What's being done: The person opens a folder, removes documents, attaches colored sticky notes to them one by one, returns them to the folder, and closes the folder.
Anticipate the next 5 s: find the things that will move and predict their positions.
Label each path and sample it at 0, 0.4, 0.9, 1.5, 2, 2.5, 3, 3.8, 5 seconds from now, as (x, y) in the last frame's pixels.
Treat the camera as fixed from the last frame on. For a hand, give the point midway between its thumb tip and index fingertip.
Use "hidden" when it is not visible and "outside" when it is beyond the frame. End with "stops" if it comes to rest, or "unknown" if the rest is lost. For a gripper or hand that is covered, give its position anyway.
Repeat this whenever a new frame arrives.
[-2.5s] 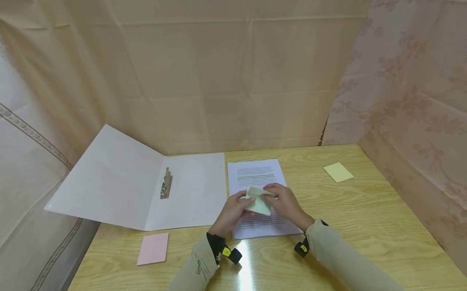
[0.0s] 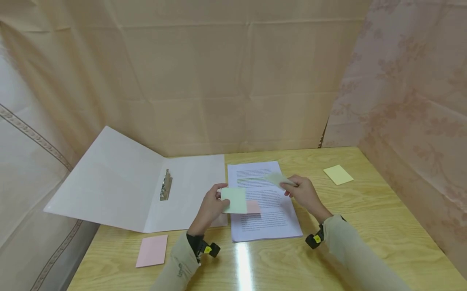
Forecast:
green sticky note pad: (233, 200) (228, 207) (221, 213) (209, 227) (201, 239) (191, 246) (187, 247) (178, 245) (178, 245)
single green sticky note: (279, 179) (277, 183) (278, 184) (277, 185) (278, 185) (278, 186) (278, 188) stops
left hand: (228, 192) (225, 197) (219, 202) (208, 215) (201, 228) (189, 237) (182, 239) (182, 227) (208, 206)

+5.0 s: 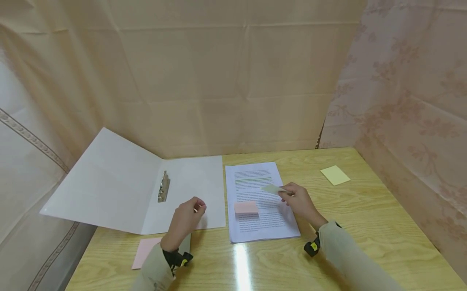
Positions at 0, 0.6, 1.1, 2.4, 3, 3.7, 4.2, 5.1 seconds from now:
single green sticky note: (273, 190) (271, 191) (269, 192) (264, 197) (263, 198) (267, 205) (269, 212) (270, 211)
left hand: (206, 207) (222, 205) (232, 202) (260, 195) (258, 195) (260, 203) (263, 209) (264, 211)
right hand: (279, 191) (278, 192) (277, 193) (270, 200) (268, 197) (274, 200) (275, 206) (277, 208)

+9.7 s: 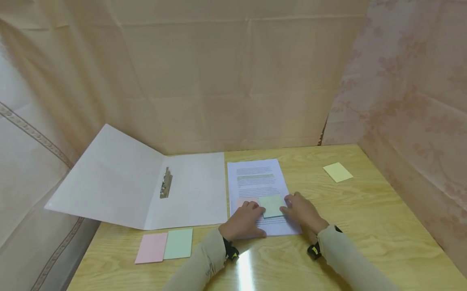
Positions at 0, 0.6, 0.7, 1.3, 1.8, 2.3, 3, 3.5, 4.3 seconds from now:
top page of stapled printed document: (260, 193) (260, 193) (260, 193) (260, 193) (260, 192) (258, 191) (256, 184) (238, 173) (211, 174)
left hand: (266, 223) (267, 225) (268, 226) (266, 226) (263, 220) (262, 211) (249, 201) (230, 186) (195, 185)
right hand: (285, 204) (286, 203) (286, 202) (287, 198) (294, 196) (292, 195) (283, 212) stops

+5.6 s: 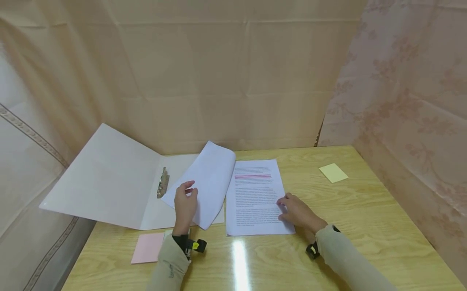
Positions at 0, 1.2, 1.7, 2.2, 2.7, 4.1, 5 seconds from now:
left hand: (195, 185) (242, 210) stops
right hand: (279, 211) (279, 212) (279, 211) (281, 201) (294, 187) (331, 172) (329, 177)

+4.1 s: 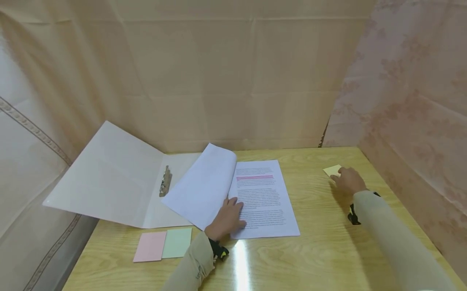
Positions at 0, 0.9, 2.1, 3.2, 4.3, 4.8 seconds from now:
yellow sticky note pad: (336, 172) (336, 174) (335, 181) (327, 180) (311, 179) (300, 180)
right hand: (335, 174) (333, 178) (341, 180) (335, 175) (318, 173) (308, 174)

